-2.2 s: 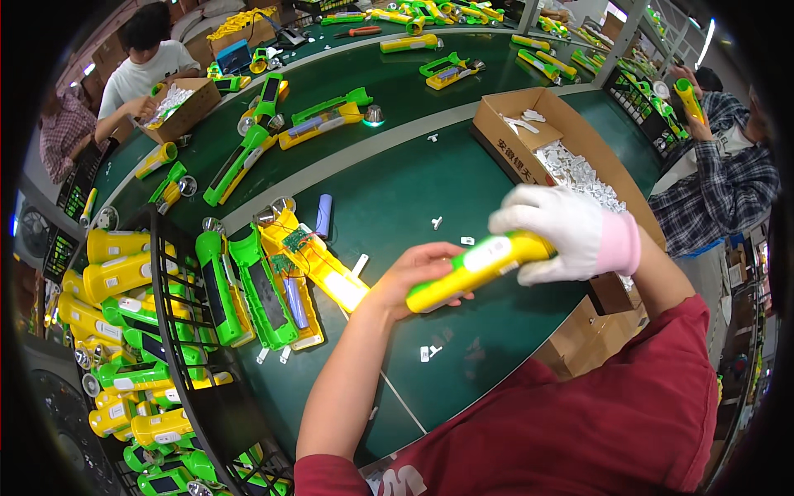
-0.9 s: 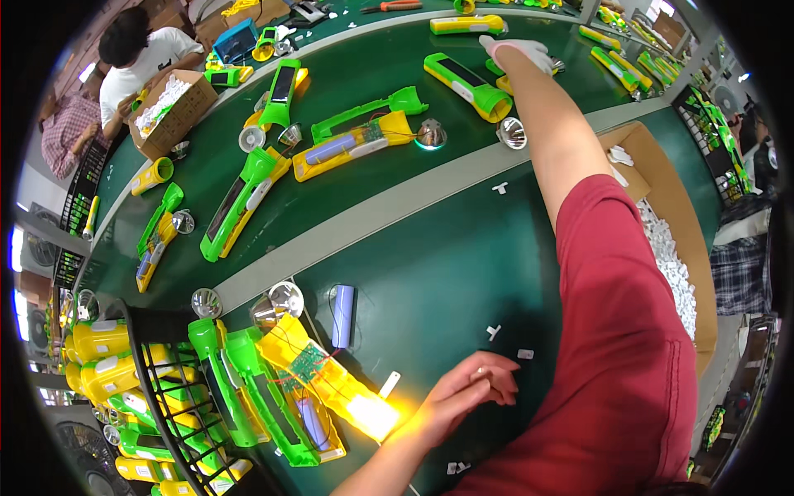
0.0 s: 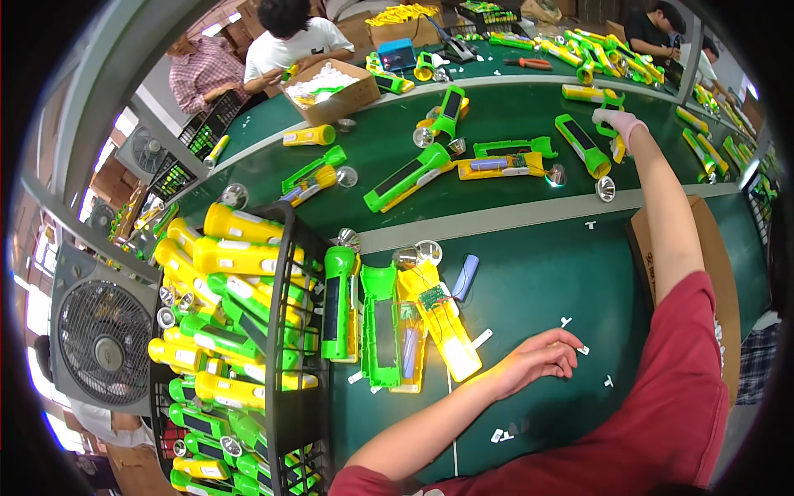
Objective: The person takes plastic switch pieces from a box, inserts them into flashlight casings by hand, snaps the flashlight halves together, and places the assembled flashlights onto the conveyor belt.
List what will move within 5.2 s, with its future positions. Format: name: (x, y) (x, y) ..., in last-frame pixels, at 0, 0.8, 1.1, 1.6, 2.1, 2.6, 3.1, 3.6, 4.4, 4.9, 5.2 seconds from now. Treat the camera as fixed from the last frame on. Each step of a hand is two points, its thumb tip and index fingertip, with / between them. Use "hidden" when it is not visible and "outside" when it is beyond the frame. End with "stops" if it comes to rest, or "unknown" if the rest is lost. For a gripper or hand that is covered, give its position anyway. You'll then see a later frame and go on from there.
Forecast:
green and yellow flashlight: (612, 130) (518, 282) (519, 286) (519, 298) (528, 305) (555, 298) (541, 299) (542, 295) (552, 294) stops
left hand: (563, 347)/(580, 344) (534, 302)/(553, 293) (526, 305)/(548, 291) (518, 310)/(552, 294) (537, 307)/(560, 297) (536, 303)/(560, 295) (528, 301)/(557, 299) (531, 303)/(554, 293) (541, 307)/(557, 291) (544, 309)/(553, 285) (548, 315)/(544, 280)
right hand: (596, 123)/(609, 126) (532, 346)/(551, 292) (533, 355)/(547, 316) (527, 342)/(545, 323) (557, 341)/(576, 307) (566, 332)/(591, 290) (537, 353)/(559, 313) (543, 343)/(567, 305) (550, 344)/(574, 310) (560, 343)/(579, 309) (558, 346)/(577, 313)

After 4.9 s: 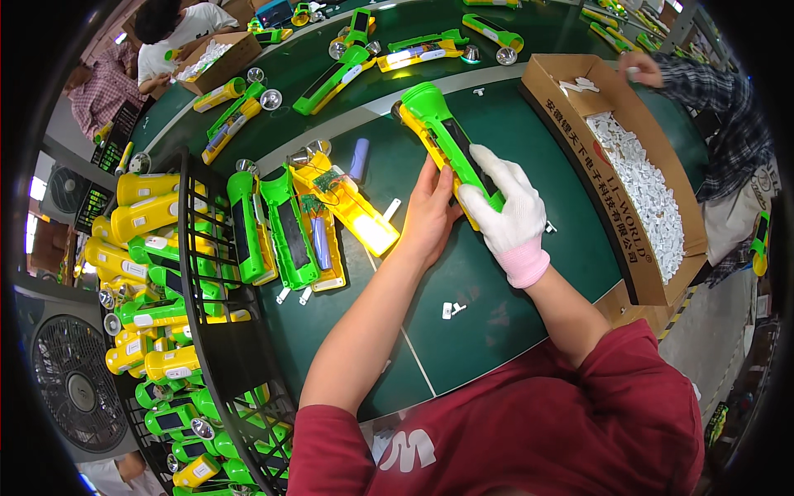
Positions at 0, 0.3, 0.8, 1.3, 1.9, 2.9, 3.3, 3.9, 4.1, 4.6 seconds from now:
green and yellow flashlight: (452, 149) (452, 148) (456, 148) (455, 150) (438, 151) (473, 187) (481, 181) (471, 181) (471, 180) (488, 190)
white oval switch plate: hidden hidden hidden hidden hidden hidden hidden hidden (588, 99) (520, 168)
left hand: (445, 163)/(451, 145) (451, 167)/(440, 144) (457, 170)/(436, 146) (459, 171)/(435, 146) (446, 166)/(445, 147) (494, 223)/(499, 202) (476, 191)/(486, 179) (478, 194)/(482, 177) (481, 193)/(482, 175) (496, 213)/(497, 187)
right hand: (472, 188)/(481, 151) (472, 193)/(480, 155) (478, 193)/(487, 155) (476, 195)/(485, 158) (461, 214)/(462, 166) (500, 169)/(496, 174) (607, 106)/(605, 104) (573, 81)/(575, 80) (593, 87)/(592, 101) (528, 171)/(518, 146)

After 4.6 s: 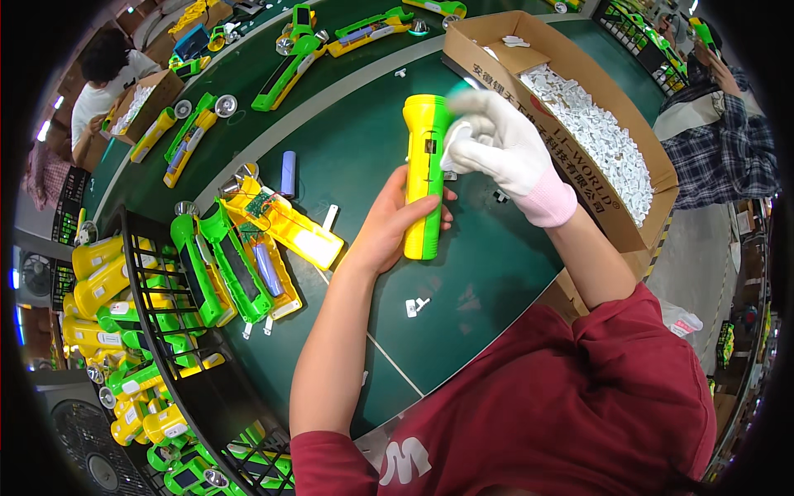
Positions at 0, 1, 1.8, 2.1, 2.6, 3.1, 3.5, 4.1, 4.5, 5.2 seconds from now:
green and yellow flashlight: (426, 174) (419, 175) (421, 198) (419, 194) (416, 183) (409, 180) (410, 182) (417, 183) (419, 187) (416, 193)
white oval switch plate: (452, 143) (425, 159) (424, 175) (420, 175) (433, 159) (419, 156) (409, 165) (395, 178) (400, 178) (400, 182)
small white switch button: (450, 176) (450, 176) (450, 176) (450, 176) (450, 176) (439, 170) (429, 165) (412, 156) (414, 153) hidden
left hand: (438, 197)/(436, 168) (426, 185)/(429, 166) (431, 191)/(433, 186) (428, 187)/(434, 181) (429, 192)/(425, 177) (409, 180)/(425, 164) (410, 176)/(427, 164) (424, 182)/(429, 170) (427, 185)/(430, 171) (434, 195)/(421, 172)
right hand: (460, 144)/(446, 120) (430, 163)/(419, 146) (415, 139)/(415, 141) (407, 150)/(413, 127) (448, 140)/(436, 135) (450, 183)/(458, 175) (454, 165)/(458, 163) (420, 152)/(414, 153) (420, 157)/(419, 151) (407, 160)/(393, 148)

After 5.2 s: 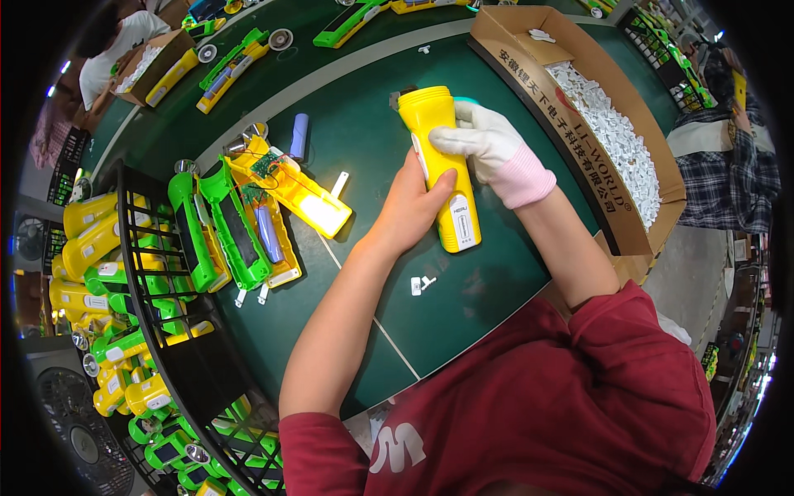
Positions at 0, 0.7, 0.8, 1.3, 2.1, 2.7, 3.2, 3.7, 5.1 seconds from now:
green and yellow flashlight: (442, 166) (445, 165) (441, 164) (451, 163) (445, 118) (297, 9) (327, 8) stops
green and yellow flashlight: (426, 4) (426, 4) (426, 4) (426, 4) (426, 4) (426, 4) (426, 4) outside (420, 139)
left hand: (453, 173)/(441, 148) (456, 168)/(442, 144) (457, 168)/(441, 144) (455, 172)/(443, 141) (434, 170)/(441, 125) (418, 169)/(414, 148) (414, 177)/(409, 153) (413, 177)/(407, 152) (395, 134)/(425, 129)
right hand: (432, 133)/(417, 120) (443, 130)/(431, 123) (442, 126)/(428, 122) (445, 133)/(428, 118) (479, 165)/(489, 124) (295, 46)/(307, 40) (466, 12)/outside (463, 1)/outside (424, 163)/(436, 100)

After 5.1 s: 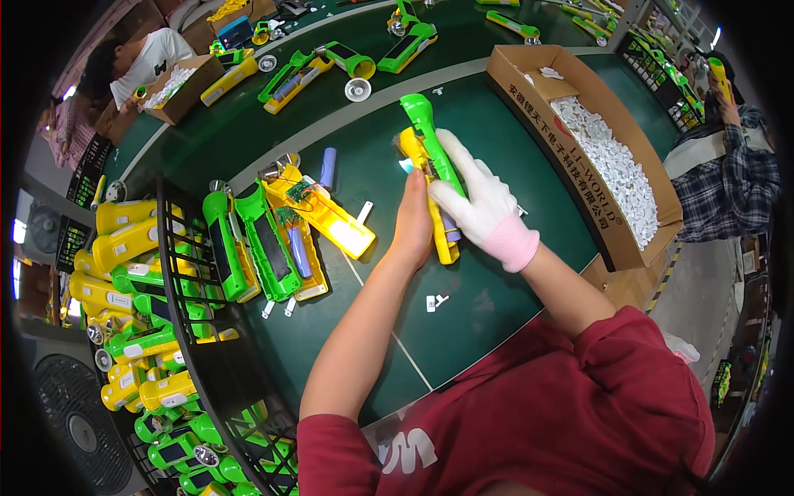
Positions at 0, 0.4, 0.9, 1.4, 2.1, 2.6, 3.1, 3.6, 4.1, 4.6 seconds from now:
green and yellow flashlight: (433, 174) (423, 174) (421, 177) (420, 177) (424, 177) (431, 178) (428, 175) (422, 184) (396, 175) (304, 147)
left hand: (411, 170)/(437, 166) (400, 167)/(424, 162) (401, 168)/(431, 166) (391, 167)/(433, 164) (408, 165)/(435, 162) (423, 168)/(429, 156) (414, 164)/(426, 152) (400, 164)/(416, 159) (339, 163)/(377, 139) (239, 138)/(285, 101)
right hand: (436, 195)/(446, 140) (432, 213)/(443, 157) (433, 215)/(439, 162) (437, 215)/(441, 164) (440, 219)/(442, 166) (444, 229)/(439, 158) (440, 217)/(433, 157) (483, 200)/(479, 185) (525, 200)/(522, 199) (639, 270)/(647, 258)

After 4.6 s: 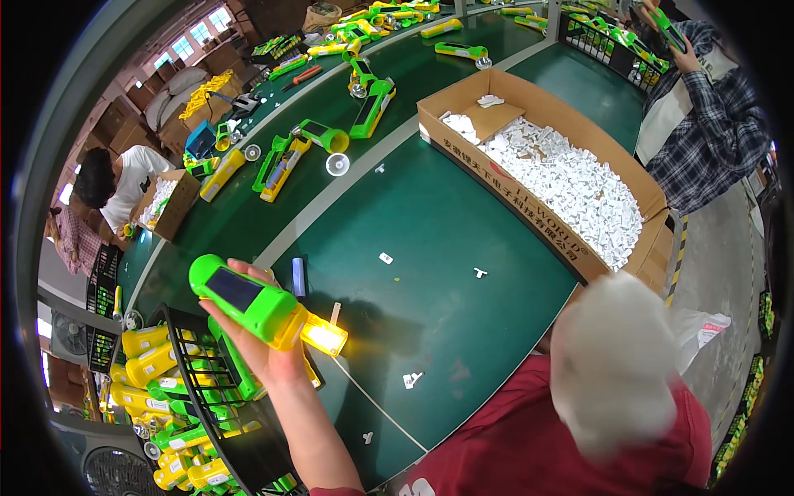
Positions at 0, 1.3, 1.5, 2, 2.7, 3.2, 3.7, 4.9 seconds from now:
green and yellow flashlight: (248, 301) (208, 327) (224, 322) (222, 328) (222, 324) (215, 331) (209, 349) (218, 341)
flat white plastic strip: (335, 312) (330, 320) (325, 312) (306, 337) (297, 361) (296, 357) (318, 344) hidden
left hand: (202, 308)/(222, 269) (153, 356)/(163, 297) (162, 348)/(176, 287) (169, 357)/(182, 289) (171, 355)/(185, 285) (171, 362)/(184, 285) (172, 383)/(178, 294) (176, 379)/(183, 290)
right hand: (530, 360)/(531, 351) (333, 317)/(336, 305) (329, 308)/(329, 306) (306, 312)/(297, 301) (289, 326)/(298, 326) (282, 326)/(300, 324) (301, 309)/(299, 313) (296, 337)/(300, 317)

